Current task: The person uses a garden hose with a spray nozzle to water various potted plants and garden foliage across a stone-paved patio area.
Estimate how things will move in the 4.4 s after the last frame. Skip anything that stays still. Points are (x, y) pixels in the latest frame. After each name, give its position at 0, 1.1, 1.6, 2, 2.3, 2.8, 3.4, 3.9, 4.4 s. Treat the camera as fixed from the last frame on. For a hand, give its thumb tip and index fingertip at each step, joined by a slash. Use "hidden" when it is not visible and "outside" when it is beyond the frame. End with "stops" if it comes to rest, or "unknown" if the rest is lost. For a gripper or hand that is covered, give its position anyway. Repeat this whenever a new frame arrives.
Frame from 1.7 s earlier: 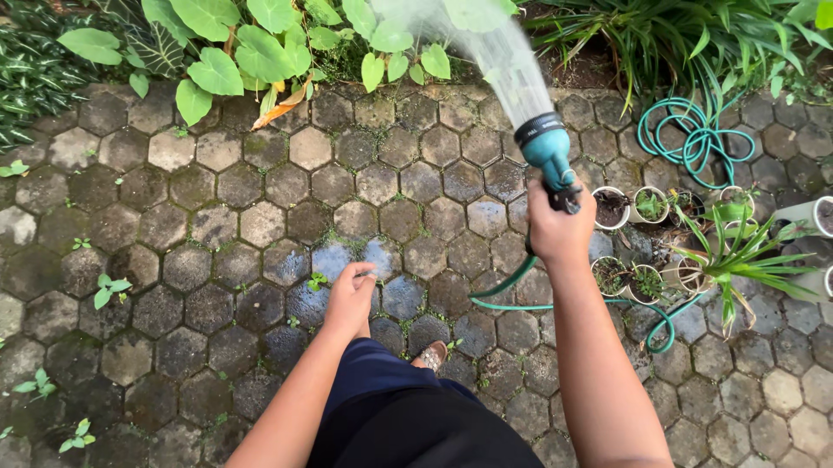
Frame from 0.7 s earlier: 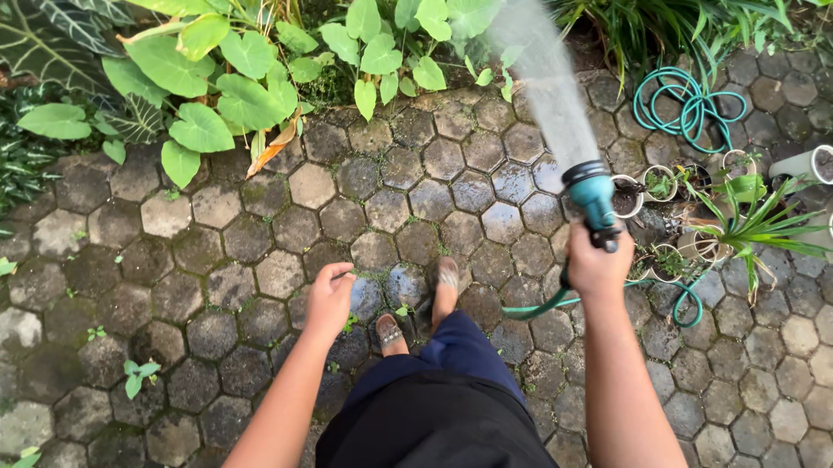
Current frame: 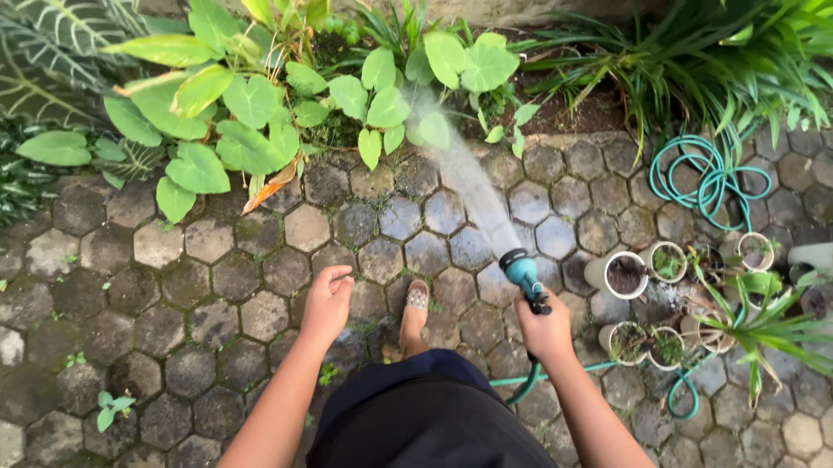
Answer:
teal garden hose spray nozzle: (523, 276) (631, 231) (621, 171) (629, 125) (602, 112) (690, 138) (721, 193) (700, 189) (700, 181)
left hand: (348, 278)/(346, 268) (420, 172)/(421, 164) (431, 107)/(432, 104) (455, 97)/(459, 93) (461, 98)/(464, 96) (484, 104)/(486, 102) (549, 136)/(550, 131) (556, 145)/(555, 142) (555, 146)/(555, 143)
right hand: (520, 299)/(526, 302) (614, 245)/(613, 251) (603, 182)/(604, 184) (610, 135)/(613, 139) (591, 129)/(594, 130) (669, 147)/(669, 151) (700, 201)/(698, 210) (686, 199)/(686, 207) (688, 194)/(686, 197)

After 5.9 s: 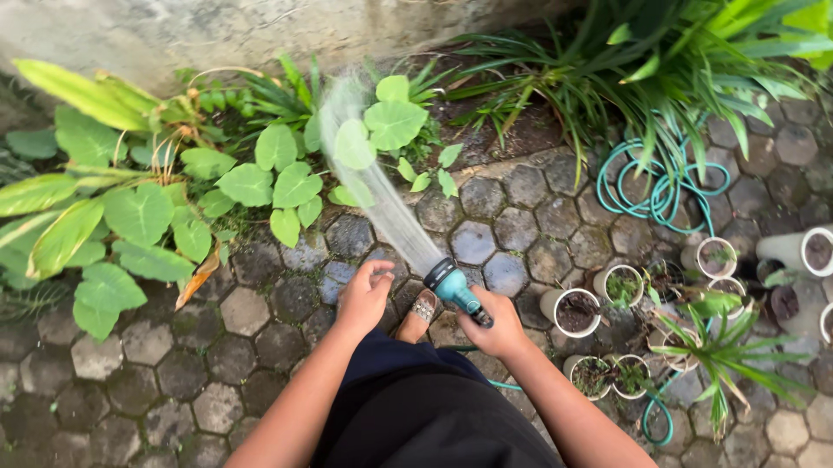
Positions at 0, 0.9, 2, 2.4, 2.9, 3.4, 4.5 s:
teal garden hose spray nozzle: (456, 290) (331, 315) (178, 355) (165, 348) (92, 402) (70, 359) (194, 381)
left hand: (389, 278)/(389, 268) (269, 352)/(271, 341) (174, 412)/(173, 401) (153, 418)/(151, 406) (98, 450)/(99, 424) (182, 407)/(110, 362) (212, 384)/(218, 383)
right hand: (461, 313)/(466, 307) (339, 339)/(339, 335) (190, 384)/(201, 370) (174, 376)/(190, 367) (114, 430)/(127, 417) (110, 402)/(114, 359) (178, 319)/(177, 303)

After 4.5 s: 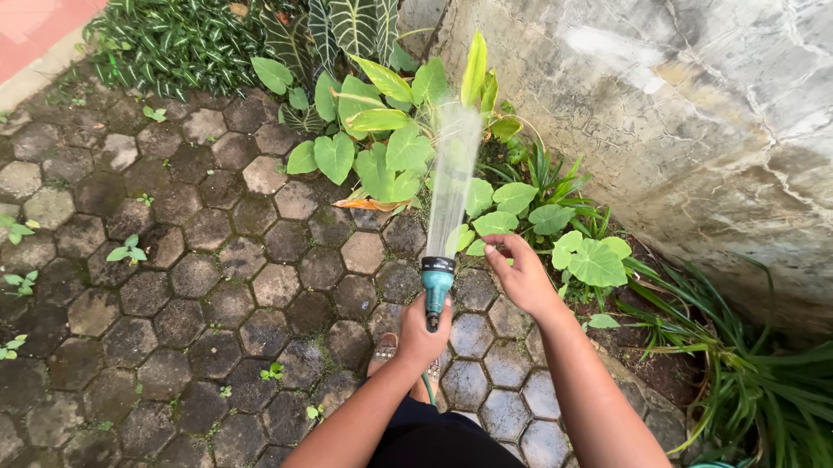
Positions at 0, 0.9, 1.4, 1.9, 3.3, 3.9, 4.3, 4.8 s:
teal garden hose spray nozzle: (437, 287) (381, 291) (333, 298) (352, 293) (391, 282) (412, 278) (432, 284) (456, 286)
left hand: (447, 302)/(444, 304) (398, 299)/(396, 309) (350, 302)/(356, 314) (369, 301)/(373, 310) (406, 294)/(405, 306) (425, 291)/(423, 301) (444, 300)/(441, 307) (466, 303)/(460, 307)
right hand: (488, 251)/(486, 240) (498, 281)/(500, 268) (486, 292)/(486, 281) (487, 299)/(488, 285) (490, 313)/(490, 299) (494, 315)/(494, 304) (471, 216)/(476, 204) (445, 172)/(445, 165)

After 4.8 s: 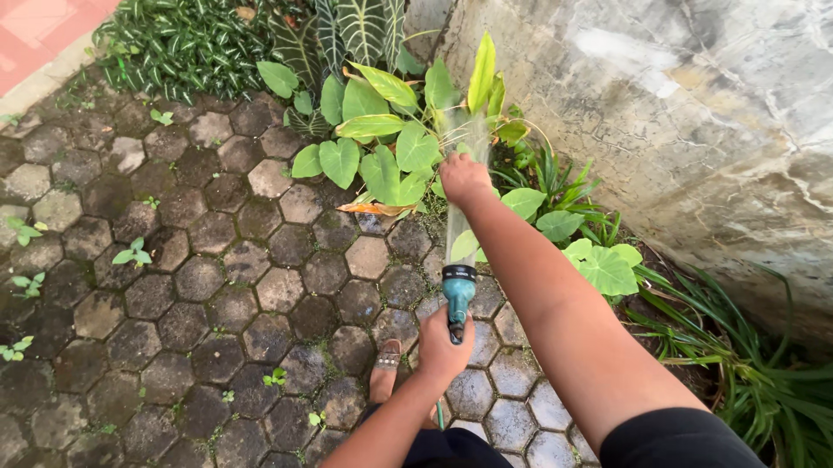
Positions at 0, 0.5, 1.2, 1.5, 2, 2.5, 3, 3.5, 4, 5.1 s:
teal garden hose spray nozzle: (458, 298) (458, 296) (469, 283) (481, 287) (478, 289) (505, 268) (531, 283) (492, 285) (504, 285) (491, 292)
left hand: (468, 316)/(462, 319) (468, 316)/(465, 312) (479, 303)/(475, 301) (489, 307)/(485, 308) (487, 307)/(481, 310) (531, 298)/(507, 298) (490, 247)/(487, 249) (462, 188)/(459, 185) (476, 207)/(480, 197) (437, 179)/(456, 169)
right hand: (449, 178)/(450, 171) (453, 193)/(450, 183) (459, 186)/(453, 190) (467, 178)/(473, 194) (510, 225)/(506, 227) (536, 304)/(503, 285) (506, 306)/(516, 302) (486, 310)/(492, 305) (500, 311)/(503, 300) (487, 317)/(490, 307)

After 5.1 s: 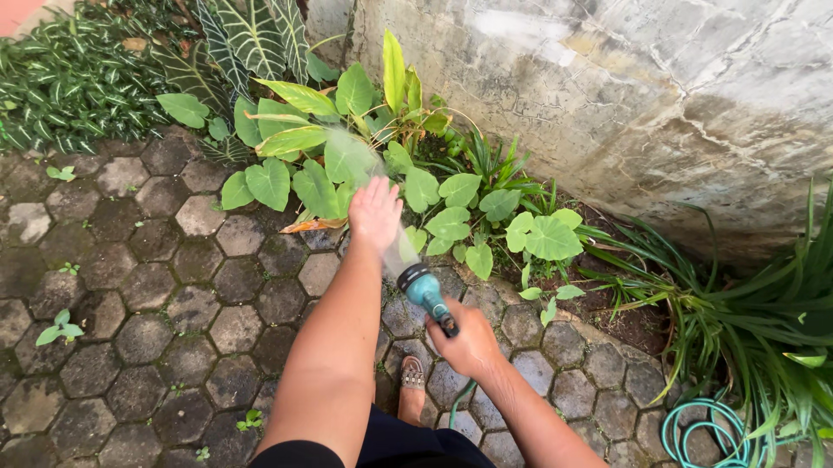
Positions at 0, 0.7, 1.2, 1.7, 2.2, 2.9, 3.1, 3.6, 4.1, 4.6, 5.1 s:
teal garden hose spray nozzle: (427, 295) (405, 295) (411, 284) (472, 279) (465, 275) (445, 257) (429, 270) (479, 292) (479, 313) (454, 299) (455, 280)
left hand: (361, 189)/(379, 174) (382, 201)/(377, 199) (377, 214)/(376, 216) (306, 260)/(306, 243) (282, 301)/(279, 287) (282, 304)/(282, 291) (274, 303)/(273, 291) (268, 300)/(268, 291) (284, 289)/(286, 280) (294, 304)/(293, 296) (300, 347)/(298, 337)
right hand: (428, 321)/(429, 310) (407, 322)/(413, 321) (410, 311)/(414, 309) (461, 301)/(468, 305) (455, 302)/(460, 306) (439, 288)/(449, 291) (424, 300)/(432, 298) (468, 317)/(475, 316) (469, 339)/(477, 337) (451, 325)/(457, 323) (455, 308)/(463, 307)

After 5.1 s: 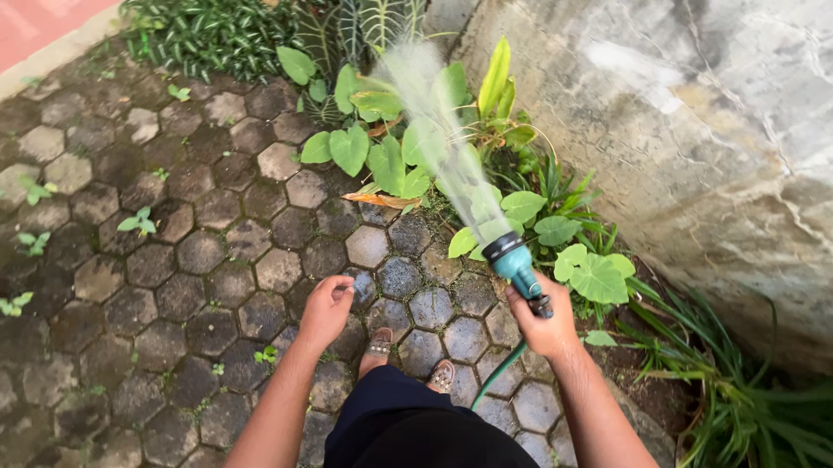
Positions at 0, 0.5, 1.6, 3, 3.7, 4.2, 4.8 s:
teal garden hose spray nozzle: (517, 268) (534, 284) (576, 351) (623, 409) (563, 376) (623, 432) (625, 427)
left hand: (350, 291)/(350, 282) (355, 313)/(355, 303) (405, 297)/(406, 287) (475, 284)/(476, 277) (459, 233)/(465, 228) (481, 235)/(486, 232) (489, 248)/(494, 245)
right hand: (510, 293)/(517, 295) (525, 307)/(529, 314) (571, 374)/(576, 375) (612, 425)/(612, 428) (546, 392)/(550, 392) (597, 432)/(590, 438) (601, 431)/(600, 436)

